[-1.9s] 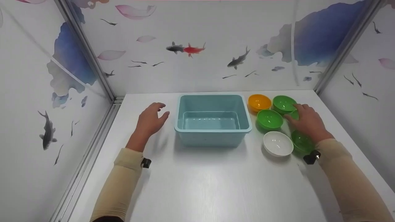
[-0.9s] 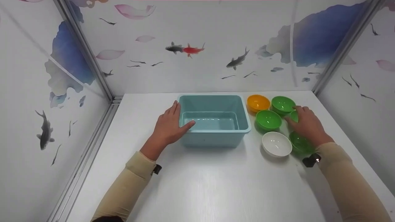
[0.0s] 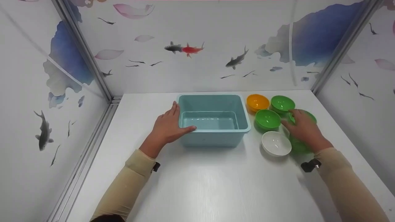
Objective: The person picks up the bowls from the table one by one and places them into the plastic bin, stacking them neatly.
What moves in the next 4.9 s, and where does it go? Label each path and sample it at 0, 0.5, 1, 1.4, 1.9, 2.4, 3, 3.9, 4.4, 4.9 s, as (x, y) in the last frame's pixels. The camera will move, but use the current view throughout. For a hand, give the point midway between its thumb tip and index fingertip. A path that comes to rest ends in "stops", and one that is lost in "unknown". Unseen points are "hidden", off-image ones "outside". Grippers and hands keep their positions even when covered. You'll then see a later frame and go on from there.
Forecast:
white bowl: (276, 144) (276, 144) (276, 144) (276, 144) (276, 144) (275, 144) (275, 140) (275, 133) (273, 124) (266, 113)
right hand: (286, 116) (277, 126) (275, 137) (274, 142) (275, 144) (274, 144) (273, 141) (273, 134) (270, 125) (263, 114)

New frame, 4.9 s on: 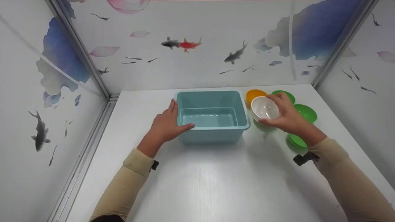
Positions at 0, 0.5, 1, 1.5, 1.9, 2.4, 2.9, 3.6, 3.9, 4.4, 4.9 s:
white bowl: (265, 109) (247, 100) (231, 97) (220, 95) (210, 94) (202, 97) (195, 101) (193, 102) (191, 102) (191, 105) (190, 111)
right hand: (263, 110) (246, 102) (231, 99) (221, 97) (210, 96) (203, 100) (197, 103) (194, 103) (193, 105) (192, 107) (191, 112)

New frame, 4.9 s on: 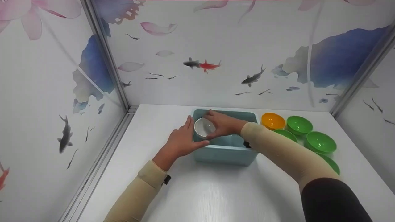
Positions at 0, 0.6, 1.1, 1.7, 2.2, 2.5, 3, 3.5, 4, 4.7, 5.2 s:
right hand: (206, 130) (206, 133) (207, 135) (207, 135) (207, 136) (207, 136) (208, 135) (215, 126) (237, 117) (288, 125) (311, 141)

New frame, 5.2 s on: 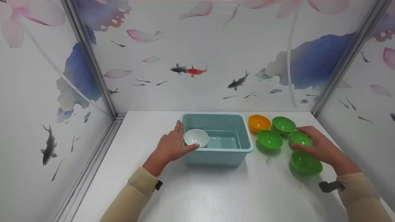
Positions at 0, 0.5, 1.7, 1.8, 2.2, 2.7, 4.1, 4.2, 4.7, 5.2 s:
green bowl: (306, 163) (306, 163) (305, 161) (305, 161) (304, 161) (304, 161) (302, 153) (301, 153) (298, 145) (290, 138)
right hand: (295, 139) (303, 148) (306, 160) (305, 160) (304, 162) (302, 161) (299, 152) (299, 151) (295, 145) (288, 139)

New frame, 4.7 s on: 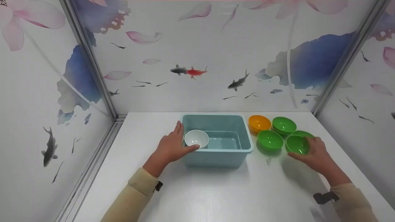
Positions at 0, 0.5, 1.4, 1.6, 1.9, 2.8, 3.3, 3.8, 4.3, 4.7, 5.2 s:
green bowl: (298, 146) (290, 139) (273, 128) (269, 127) (262, 125) (236, 120) (222, 119) (211, 118) (202, 118) (199, 119) (197, 125)
right hand: (295, 145) (289, 139) (272, 128) (269, 127) (261, 125) (237, 121) (223, 120) (212, 120) (204, 121) (201, 121) (199, 127)

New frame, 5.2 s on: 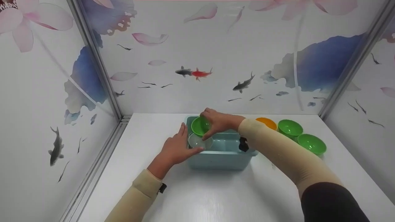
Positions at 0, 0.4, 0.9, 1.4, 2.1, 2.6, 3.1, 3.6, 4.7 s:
green bowl: (201, 126) (200, 129) (199, 131) (198, 136) (199, 139) (199, 140) stops
right hand: (204, 129) (202, 131) (201, 133) (201, 138) (200, 141) (202, 142) (202, 143) (202, 143) (214, 126)

